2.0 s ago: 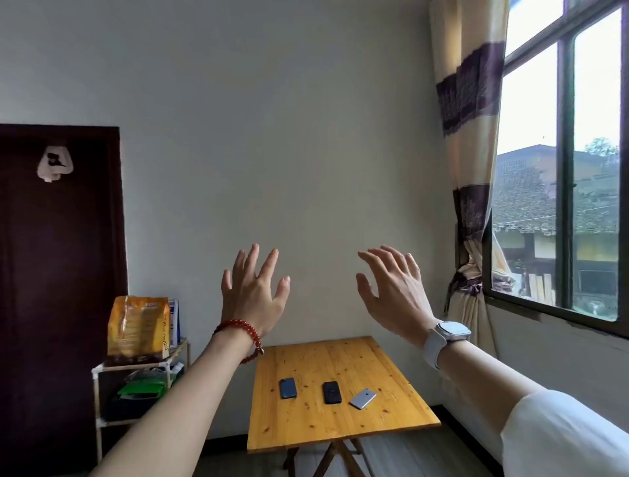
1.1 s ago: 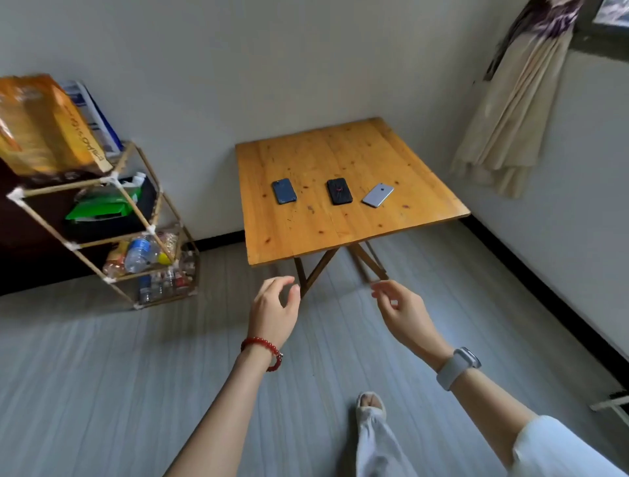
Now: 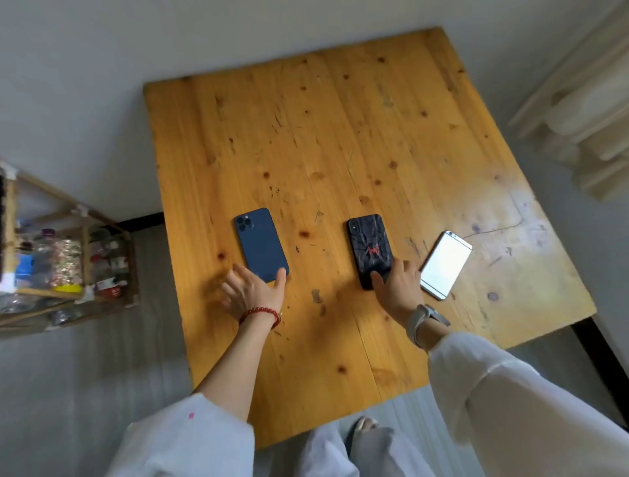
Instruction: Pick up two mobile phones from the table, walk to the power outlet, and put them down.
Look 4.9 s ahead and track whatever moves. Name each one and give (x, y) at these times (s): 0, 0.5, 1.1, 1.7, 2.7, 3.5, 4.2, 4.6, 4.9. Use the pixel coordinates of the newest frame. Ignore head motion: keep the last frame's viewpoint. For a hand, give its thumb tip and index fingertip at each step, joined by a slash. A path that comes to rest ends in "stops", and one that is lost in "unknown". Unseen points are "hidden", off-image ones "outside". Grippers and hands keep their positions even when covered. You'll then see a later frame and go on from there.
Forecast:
blue smartphone: (260, 244) (283, 226) (402, 329) outside hidden hidden hidden hidden hidden
black smartphone with red spider emblem: (371, 251) (369, 248) (468, 368) outside hidden hidden hidden hidden hidden
left hand: (281, 269)/(233, 264) (295, 258)/(260, 233) (389, 328)/(389, 324) outside unknown
right hand: (374, 272)/(392, 262) (358, 267)/(390, 252) (477, 378)/(481, 370) outside unknown

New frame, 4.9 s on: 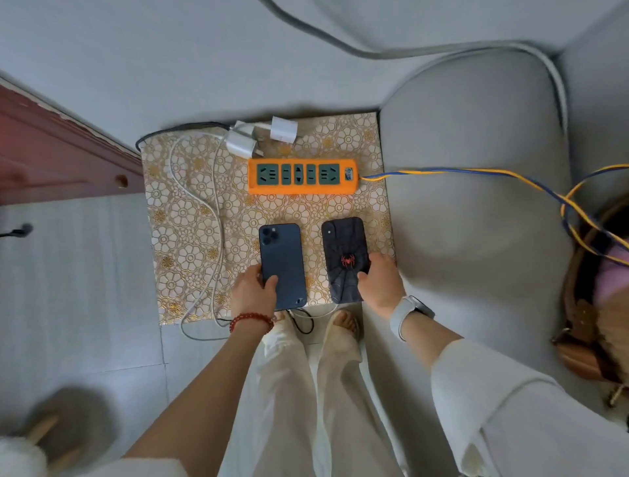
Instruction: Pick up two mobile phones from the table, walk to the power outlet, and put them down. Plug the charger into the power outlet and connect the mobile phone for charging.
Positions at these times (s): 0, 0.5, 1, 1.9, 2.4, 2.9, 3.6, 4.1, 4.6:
white charger plug: (284, 130) (284, 130) (282, 122) (334, 160) (335, 166) (334, 169) (329, 169) stops
white charging cable: (218, 251) (218, 251) (225, 173) (238, 223) (231, 217) (233, 215) (226, 209) (229, 228) (270, 271)
left hand: (272, 277)/(264, 272) (220, 216)/(205, 196) (209, 162)/(213, 156) (235, 218)/(246, 223) (228, 213)/(236, 215) (228, 209)/(234, 211) (215, 203)/(220, 204) (215, 225)/(220, 225) (223, 234)/(229, 235)
right hand: (361, 271)/(366, 263) (311, 172)/(311, 150) (286, 127)/(288, 112) (330, 167)/(340, 162) (327, 178)/(332, 148) (325, 180)/(334, 148) (325, 184)/(327, 152) (320, 184)/(321, 154) (260, 332)/(246, 314)

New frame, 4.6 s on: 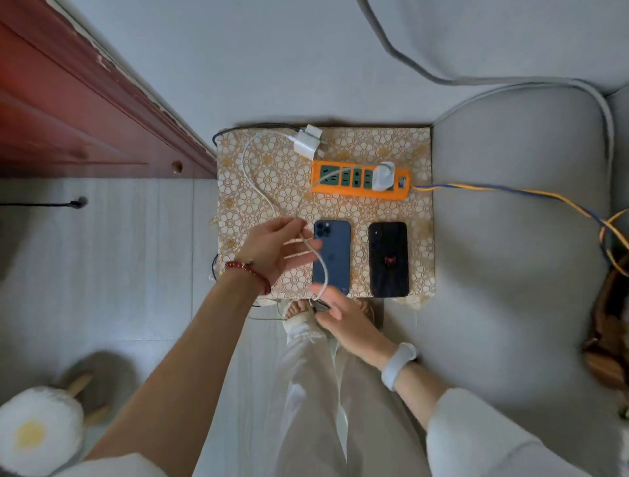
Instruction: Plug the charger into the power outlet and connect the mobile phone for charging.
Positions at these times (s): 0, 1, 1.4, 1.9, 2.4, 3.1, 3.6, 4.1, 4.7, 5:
black smartphone with red spider emblem: (389, 259) (389, 259) (389, 259) (389, 259) (389, 259) (386, 259) (409, 257) stops
white charging cable: (320, 262) (296, 286) (338, 310) (346, 326) (367, 377) (380, 341) (399, 358) (402, 355) (402, 360) (399, 364)
left hand: (302, 224)/(307, 225) (221, 236)/(241, 245) (328, 307)/(335, 296) (309, 326)/(311, 327) (349, 313)/(340, 292) (379, 271)/(363, 256) (402, 262)/(405, 267) (408, 263)/(411, 267) (407, 266)/(409, 267) (408, 270)/(410, 271)
right hand: (319, 313)/(305, 296) (369, 319)/(369, 358) (352, 317)/(337, 323) (427, 304)/(418, 296) (429, 303)/(421, 298) (416, 282)/(407, 283) (435, 301)/(427, 306) (434, 290)/(427, 299) (433, 297)/(430, 316) (431, 295)/(425, 310)

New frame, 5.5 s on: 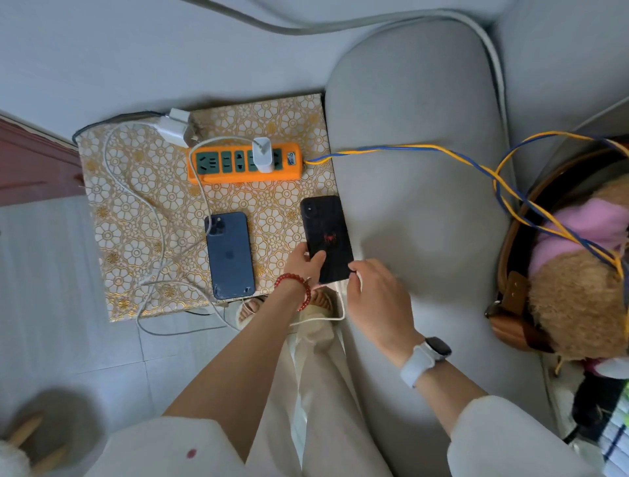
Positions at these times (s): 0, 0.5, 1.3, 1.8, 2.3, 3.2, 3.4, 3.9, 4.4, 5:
white charger plug: (174, 131) (174, 131) (174, 131) (174, 131) (184, 134) (185, 141) (229, 139) (236, 148) (233, 154) (238, 156)
white charging cable: (316, 319) (290, 322) (278, 326) (276, 272) (271, 267) stops
white charging cable: (148, 204) (148, 204) (148, 204) (160, 230) (150, 203) (125, 185) (129, 189) (143, 188) (131, 184) (137, 182)
left hand: (321, 253)/(318, 252) (262, 250)/(254, 228) (253, 328)/(266, 313) (162, 242)/(162, 231) (121, 152)/(111, 147) (103, 181)/(108, 179) (109, 189)/(114, 187) (122, 186)/(127, 183) (118, 183)/(123, 180) (122, 181)/(129, 178)
right hand: (356, 269)/(351, 258) (333, 260)/(326, 242) (255, 248)/(264, 270) (279, 236)/(286, 214) (215, 163)/(204, 147) (177, 136)/(178, 135) (220, 125)/(224, 126) (236, 130)/(239, 130) (236, 143)/(241, 141) (242, 150)/(233, 132)

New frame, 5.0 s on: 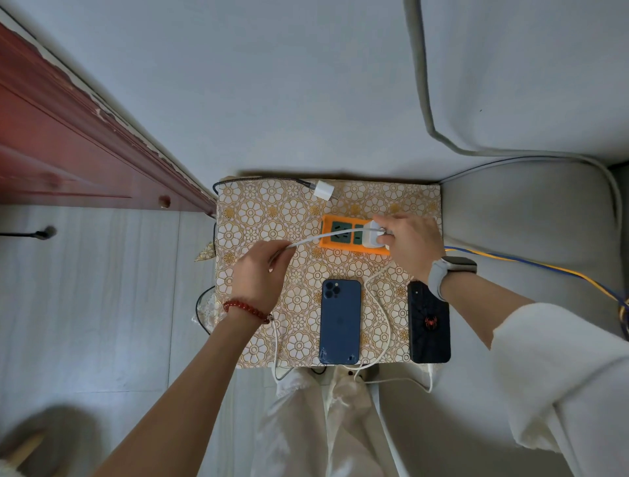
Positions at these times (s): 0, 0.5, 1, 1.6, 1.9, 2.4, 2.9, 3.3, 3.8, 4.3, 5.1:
white charging cable: (290, 246) (270, 286) (356, 353) (320, 415) (291, 407) (393, 466) outside outside (359, 421) (376, 431) (382, 472)
left hand: (290, 248)/(291, 244) (277, 287)/(278, 291) (293, 316)/(305, 308) (300, 383)/(308, 398) (192, 371)/(209, 382) (378, 474)/outside (235, 442)/(246, 419) (263, 459)/(210, 444) (289, 469)/(298, 453) (377, 462)/(362, 412) (311, 433)/(309, 414)
right hand: (383, 231)/(374, 212) (393, 264)/(392, 237) (346, 366)/(336, 373) (335, 416)/(323, 403) (385, 447)/(388, 465) (413, 374)/(393, 379) outside (422, 443)/(416, 440) (457, 383)/(450, 384) (420, 416)/(416, 423) (462, 344)/(445, 359)

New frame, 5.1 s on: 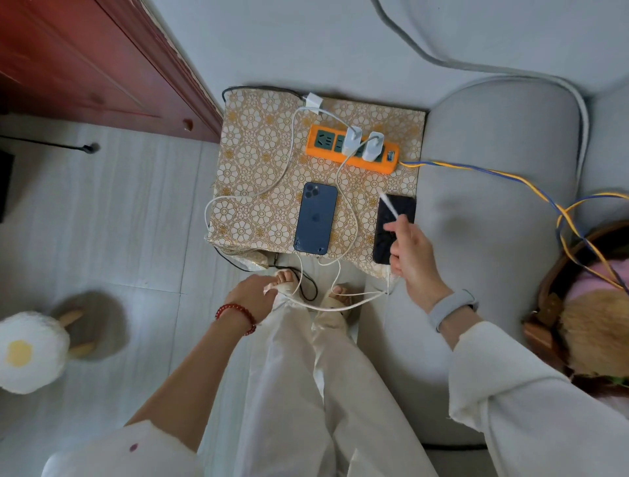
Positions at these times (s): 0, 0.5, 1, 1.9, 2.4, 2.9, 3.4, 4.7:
blue smartphone: (316, 217) (317, 212) (323, 217) (314, 222) (293, 228) (319, 214) (361, 214) (342, 213)
white charging cable: (355, 236) (355, 236) (355, 236) (355, 236) (355, 236) (391, 225) (410, 232) (361, 223)
white charging cable: (319, 309) (366, 306) (358, 285) (341, 257) (338, 303) (308, 297) (373, 275) (280, 189)
left hand: (274, 288)/(277, 280) (337, 234)/(296, 218) (339, 224)/(320, 231) (334, 219)/(318, 234) (312, 234)/(296, 244) (334, 238)/(296, 223) (367, 239)/(336, 222) (255, 235)/(261, 230)
right hand: (398, 217)/(383, 230) (371, 254)/(358, 251) (364, 259)/(356, 269) (347, 254)/(347, 274) (351, 238)/(347, 241) (384, 232)/(388, 235) (416, 240)/(417, 234) (310, 149)/(293, 135)

